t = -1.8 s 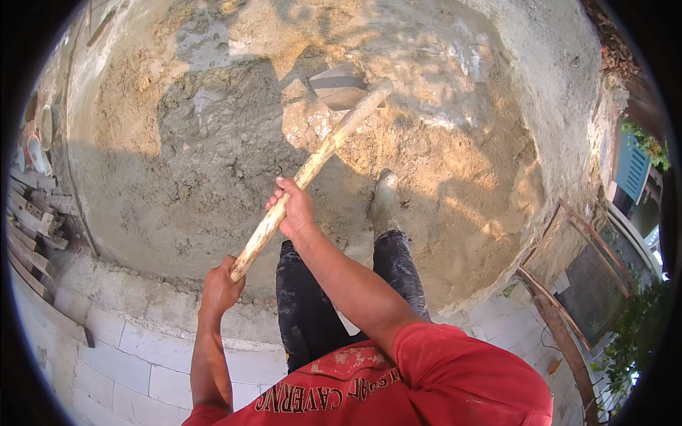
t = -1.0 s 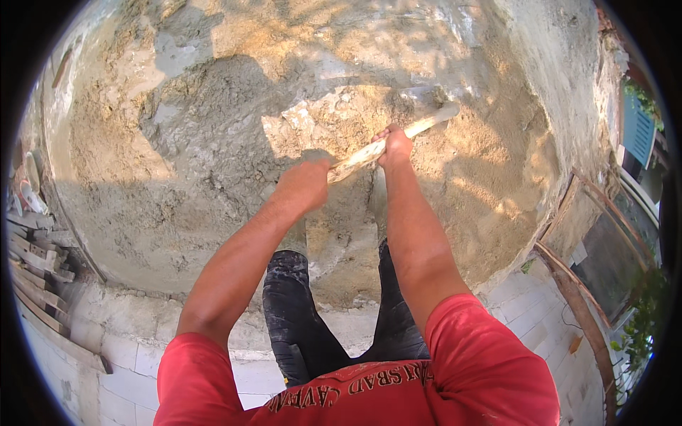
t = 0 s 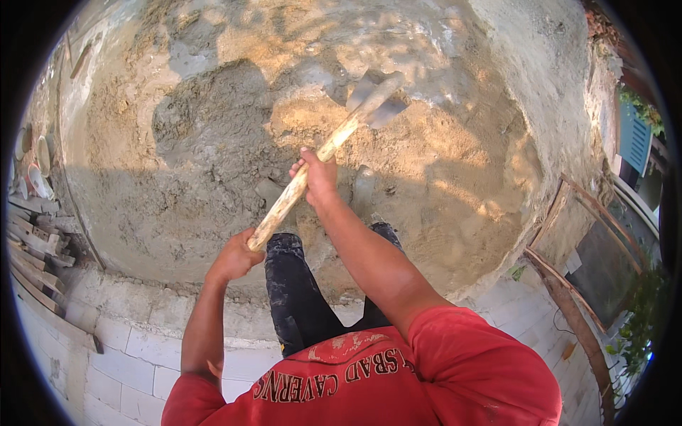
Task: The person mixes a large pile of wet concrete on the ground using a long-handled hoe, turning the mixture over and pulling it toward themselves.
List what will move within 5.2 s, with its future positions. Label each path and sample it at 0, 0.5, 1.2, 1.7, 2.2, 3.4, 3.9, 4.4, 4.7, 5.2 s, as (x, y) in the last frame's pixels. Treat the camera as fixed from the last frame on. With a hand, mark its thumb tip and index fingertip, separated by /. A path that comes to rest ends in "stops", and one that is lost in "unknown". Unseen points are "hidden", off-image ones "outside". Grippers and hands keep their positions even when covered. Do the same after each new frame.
long wooden-handled hoe: (330, 147) (395, 158) (168, 179) (279, 122) (310, 88) (352, 91) (211, 123) (259, 12) outside outside
left hand: (264, 255)/(262, 244) (365, 212)/(363, 209) (122, 276)/(122, 270) (228, 237)/(227, 222) (265, 150)/(267, 150) (308, 134)/(310, 127) (131, 168)/(136, 165) (157, 105)/(155, 95) outside outside
right hand: (306, 148)/(311, 152) (387, 153)/(387, 156) (165, 179)/(166, 183) (273, 122)/(277, 128) (308, 90)/(310, 92) (361, 78)/(362, 82) (231, 116)/(226, 121) (248, 23)/(252, 27) outside outside

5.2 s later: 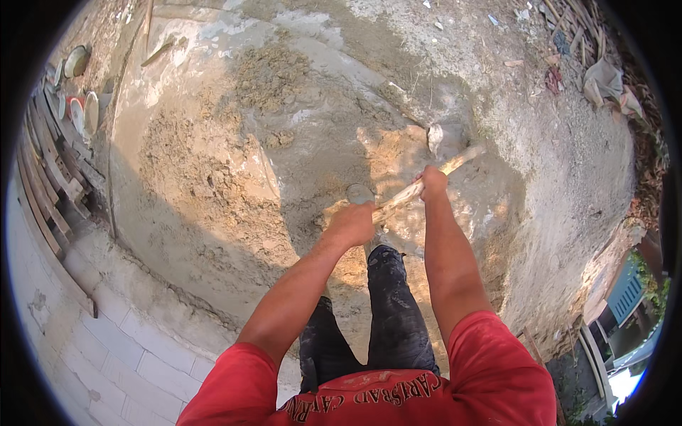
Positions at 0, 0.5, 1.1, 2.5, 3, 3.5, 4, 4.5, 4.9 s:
long wooden-handled hoe: (432, 178) (271, 247) (246, 114) (344, 354) (273, 296) (183, 273) (315, 325) (260, 276) (192, 271)
left hand: (366, 224)/(368, 210) (194, 337)/(192, 328) (288, 192)/(293, 185) (343, 340)/(344, 340) (268, 282)/(271, 280) (166, 275)/(176, 266) (315, 310)/(318, 310) (252, 258)/(252, 259) (169, 270)/(175, 267)
right hand: (423, 168)/(421, 169) (262, 236)/(267, 240) (253, 107)/(261, 110) (345, 357)/(346, 353) (267, 294)/(267, 286) (151, 311)/(145, 295) (312, 319)/(313, 311) (227, 272)/(229, 261) (128, 298)/(126, 280)

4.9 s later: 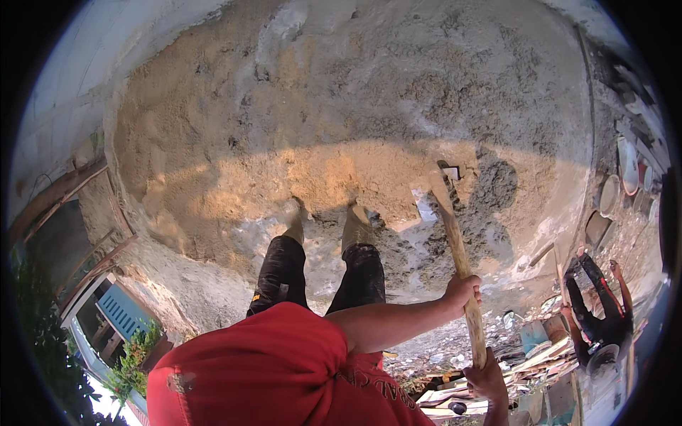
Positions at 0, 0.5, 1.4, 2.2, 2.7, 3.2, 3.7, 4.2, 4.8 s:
long wooden-handled hoe: (459, 256) (265, 82) (445, 175) (296, 15) (427, 81) (475, 194) (386, 18) (502, 154) (395, 48)
left hand: (479, 275)/(473, 275) (281, 81)/(281, 84) (463, 207)/(457, 206) (308, 27)/(307, 29) (441, 99)/(439, 99) (492, 237)/(483, 234) (393, 28)/(390, 28) (512, 181)/(507, 178) (404, 59)/(397, 60)
right hand: (467, 366)/(476, 355) (282, 139)/(289, 136) (440, 296)/(448, 292) (308, 61)/(312, 64) (437, 155)/(439, 154) (428, 332)/(454, 321) (379, 66)/(378, 68) (485, 255)/(486, 249) (374, 110)/(375, 108)

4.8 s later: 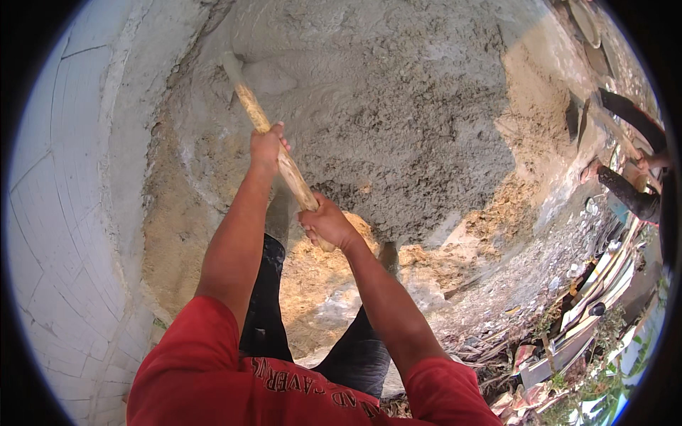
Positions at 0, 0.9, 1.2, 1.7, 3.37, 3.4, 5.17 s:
long wooden-handled hoe: (266, 133) (494, 259) (318, 210) (419, 238) (365, 239) (329, 227) (324, 375)
left hand: (287, 125)/(284, 132) (521, 294)/(512, 289) (328, 196)/(329, 202) (438, 230)/(437, 237) (388, 235)/(383, 241) (343, 228)/(338, 234) (323, 377)/(319, 378)
right hand: (306, 220)/(307, 209) (506, 366)/(515, 351) (360, 289)/(357, 275) (476, 307)/(479, 298) (435, 384)/(443, 356) (424, 380)/(435, 352) (410, 382)/(410, 384)

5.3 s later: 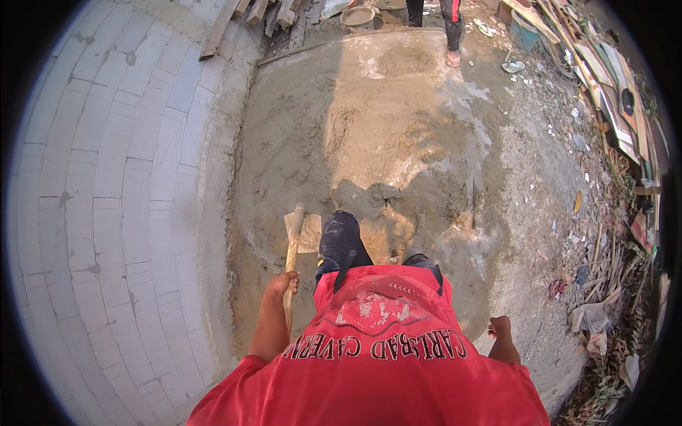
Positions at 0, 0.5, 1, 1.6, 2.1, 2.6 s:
long wooden-handled hoe: (291, 261) (310, 277) (326, 290) (420, 249) (400, 184) (384, 131)
left hand: (301, 271)/(300, 274) (306, 335)/(305, 338) (334, 298)/(332, 301) (394, 282)/(390, 267) (387, 211)/(386, 213) (383, 143)/(373, 144)
right hand: (493, 311)/(493, 317) (465, 252)/(464, 248) (464, 307)/(468, 308) (435, 268)/(433, 271) (449, 166)/(452, 163) (522, 314)/(520, 321)

